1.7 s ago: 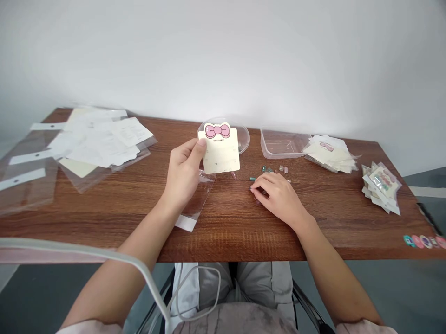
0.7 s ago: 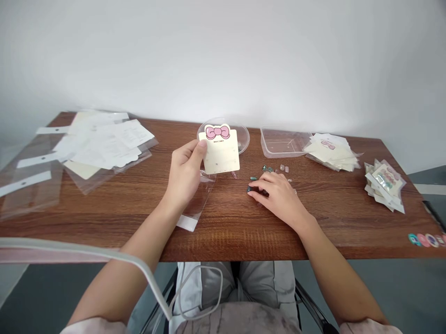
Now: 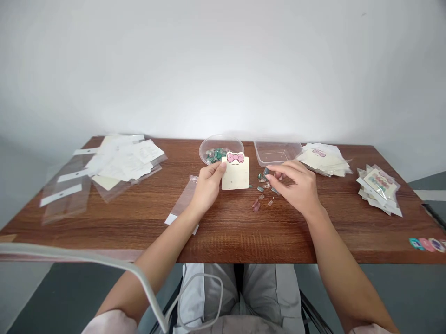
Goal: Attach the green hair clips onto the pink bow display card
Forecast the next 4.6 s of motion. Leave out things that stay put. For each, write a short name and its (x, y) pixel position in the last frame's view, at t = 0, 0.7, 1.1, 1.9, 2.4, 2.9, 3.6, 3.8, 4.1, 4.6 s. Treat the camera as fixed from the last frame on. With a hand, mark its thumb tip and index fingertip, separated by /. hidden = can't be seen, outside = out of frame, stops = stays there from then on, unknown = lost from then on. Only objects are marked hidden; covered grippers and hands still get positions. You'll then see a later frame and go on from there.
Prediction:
cream display card with pink bow: (236, 172) (249, 176) (253, 182) stops
wide green clip: (266, 172) (259, 176) (253, 182) (249, 184) stops
left hand: (229, 162)/(228, 176) (247, 167)/(246, 182) (251, 172)/(248, 188) (248, 174)/(255, 177) (248, 175)/(256, 176) (249, 174)/(257, 177) (249, 174)/(257, 175) stops
right hand: (269, 174)/(263, 171) (260, 179)/(258, 176) (254, 185)/(253, 180) (252, 187)/(249, 184) (252, 187)/(248, 184) (252, 186)/(246, 183) (252, 187)/(245, 182) (251, 186)/(246, 183) (251, 186)/(245, 185) (251, 186)/(247, 187)

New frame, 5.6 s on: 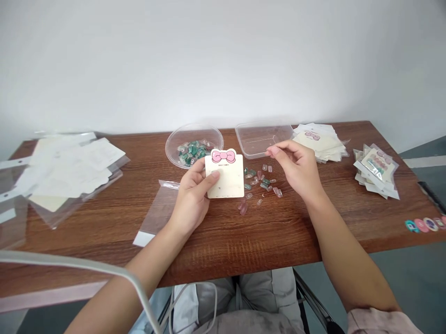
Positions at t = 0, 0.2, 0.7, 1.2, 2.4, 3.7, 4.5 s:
cream display card with pink bow: (224, 174) (221, 169) (220, 171) (218, 171) (208, 166) (219, 171) (233, 187)
wide green clip: hidden hidden (211, 171) hidden (198, 167) (209, 171) (227, 186)
small green clip: hidden hidden hidden hidden (235, 189) (255, 160) (235, 185)
left hand: (224, 170)/(222, 158) (219, 165)/(217, 153) (213, 162)/(218, 153) (213, 166)/(216, 155) (198, 155)/(209, 146) (225, 174)/(221, 157) (230, 175)/(241, 164)
right hand: (270, 150)/(265, 154) (264, 160)/(259, 163) (255, 175)/(251, 174) (253, 182)/(242, 182) (237, 191)/(236, 189) (256, 166)/(252, 161) (239, 187)/(231, 182)

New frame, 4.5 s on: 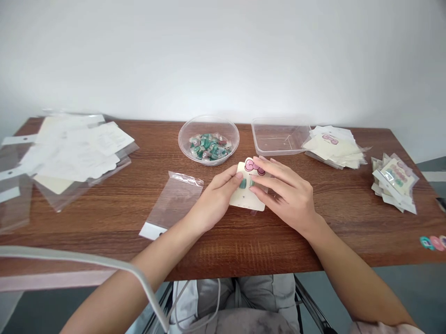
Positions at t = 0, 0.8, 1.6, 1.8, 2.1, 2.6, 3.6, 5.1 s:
cream display card with pink bow: (249, 186) (250, 186) (251, 185) (252, 185) (252, 187) (233, 168) (232, 168) (246, 182)
wide green clip: (242, 184) (243, 184) (246, 185) (244, 182) (243, 182) (221, 166) hidden (237, 180)
small green clip: (252, 184) (249, 183) (250, 183) hidden hidden hidden hidden (242, 178)
small light green clip: (240, 195) (240, 195) (240, 195) (240, 195) (240, 195) (240, 195) (242, 195) (250, 183)
left hand: (248, 172)/(259, 162) (251, 172)/(261, 164) (253, 173)/(262, 164) (259, 180)/(262, 165) (260, 182)/(259, 170) (240, 162)/(235, 151) (237, 163)/(236, 150) (253, 178)/(250, 171)
right hand: (255, 186)/(248, 181) (252, 187)/(244, 183) (252, 186)/(245, 185) (253, 184)/(247, 184) (251, 185)/(246, 182) (272, 169)/(267, 170) (241, 197)/(243, 195) (253, 184)/(249, 184)

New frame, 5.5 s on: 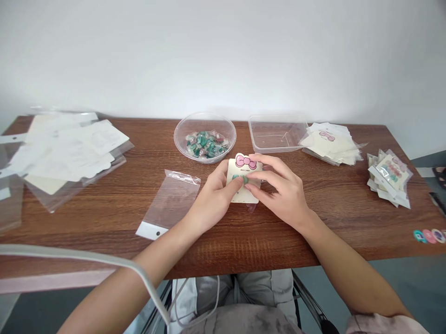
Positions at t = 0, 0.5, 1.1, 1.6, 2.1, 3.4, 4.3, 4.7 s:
cream display card with pink bow: (244, 179) (244, 179) (244, 181) (240, 184) (241, 178) (228, 166) (231, 169) (231, 168)
wide green clip: (235, 177) (235, 177) (235, 179) (230, 184) (229, 176) hidden (221, 170) (221, 170)
small green clip: (240, 176) (240, 176) (239, 179) (236, 182) (235, 175) hidden (227, 167) (227, 167)
small light green clip: (245, 179) (246, 180) (244, 180) (241, 181) (240, 173) hidden (232, 166) (233, 165)
left hand: (250, 176)/(248, 170) (251, 176)/(249, 170) (250, 182)/(248, 168) (245, 172)/(240, 163) (253, 173)/(244, 161) (233, 160)/(233, 150) (230, 157)/(237, 149) (230, 158)/(235, 150)
right hand: (250, 181)/(245, 181) (250, 181)/(244, 181) (248, 183)/(244, 180) (252, 179)/(254, 156) (255, 175)/(256, 153) (253, 185)/(249, 180) (275, 171)/(268, 172) (283, 180)/(277, 180)

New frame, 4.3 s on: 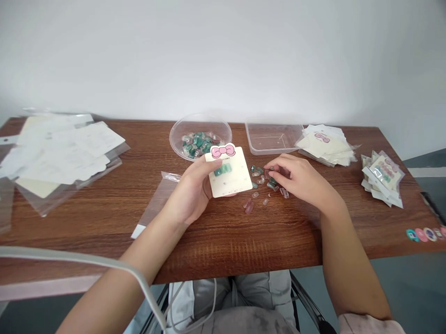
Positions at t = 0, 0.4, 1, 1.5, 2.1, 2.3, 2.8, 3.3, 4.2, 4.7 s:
cream display card with pink bow: (228, 171) (228, 170) (224, 168) (225, 168) (225, 168) (225, 168) (232, 173) (237, 179) stops
wide green clip: (217, 172) (217, 172) (215, 169) (215, 169) (215, 170) (215, 170) (220, 172) (227, 178) stops
small green clip: (224, 169) (224, 169) (221, 167) (221, 167) (221, 168) (221, 167) (227, 170) (233, 177) stops
small light green clip: (229, 168) (228, 167) (226, 165) (226, 166) (226, 166) (226, 166) (232, 169) (239, 176) stops
dark green decorated clip: (256, 172) (256, 172) (256, 172) (255, 170) (255, 169) (255, 169) (261, 165) (249, 178) (245, 180) (244, 182)
left hand: (226, 159)/(234, 151) (227, 160)/(232, 152) (223, 155)/(228, 148) (224, 156)/(228, 148) (224, 156)/(228, 147) (224, 156)/(228, 148) (239, 169)/(234, 155) (247, 177)/(241, 161) (250, 179)/(243, 163) (249, 180)/(242, 166)
right hand: (272, 172)/(264, 173) (280, 181)/(273, 182) (265, 170)/(260, 170) (253, 172)/(251, 171) (255, 173)/(252, 168) (254, 173)/(253, 170) (261, 169)/(258, 162) (251, 182)/(246, 177) (248, 182)/(242, 181) (247, 185)/(241, 183)

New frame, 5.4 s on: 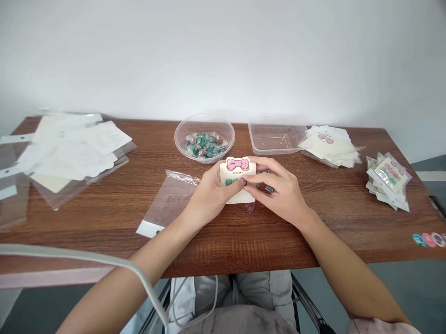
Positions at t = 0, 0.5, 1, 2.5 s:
cream display card with pink bow: (238, 181) (229, 172) (225, 169) (238, 179)
wide green clip: (229, 182) (219, 172) (213, 167) (227, 180)
small green clip: (234, 180) (225, 170) (219, 165) (234, 178)
small light green clip: (238, 179) (230, 169) (225, 164) (238, 177)
dark green decorated clip: (244, 181) (236, 170) (231, 167) (244, 179)
narrow green clip: (256, 185) (256, 185) (251, 186) (249, 180)
left hand: (252, 179)/(247, 167) (242, 170)/(233, 158) (236, 167)/(225, 152) (248, 178)/(240, 165)
right hand: (248, 184)/(243, 183) (262, 171)/(258, 167) (247, 187)/(245, 189) (253, 183)/(248, 181)

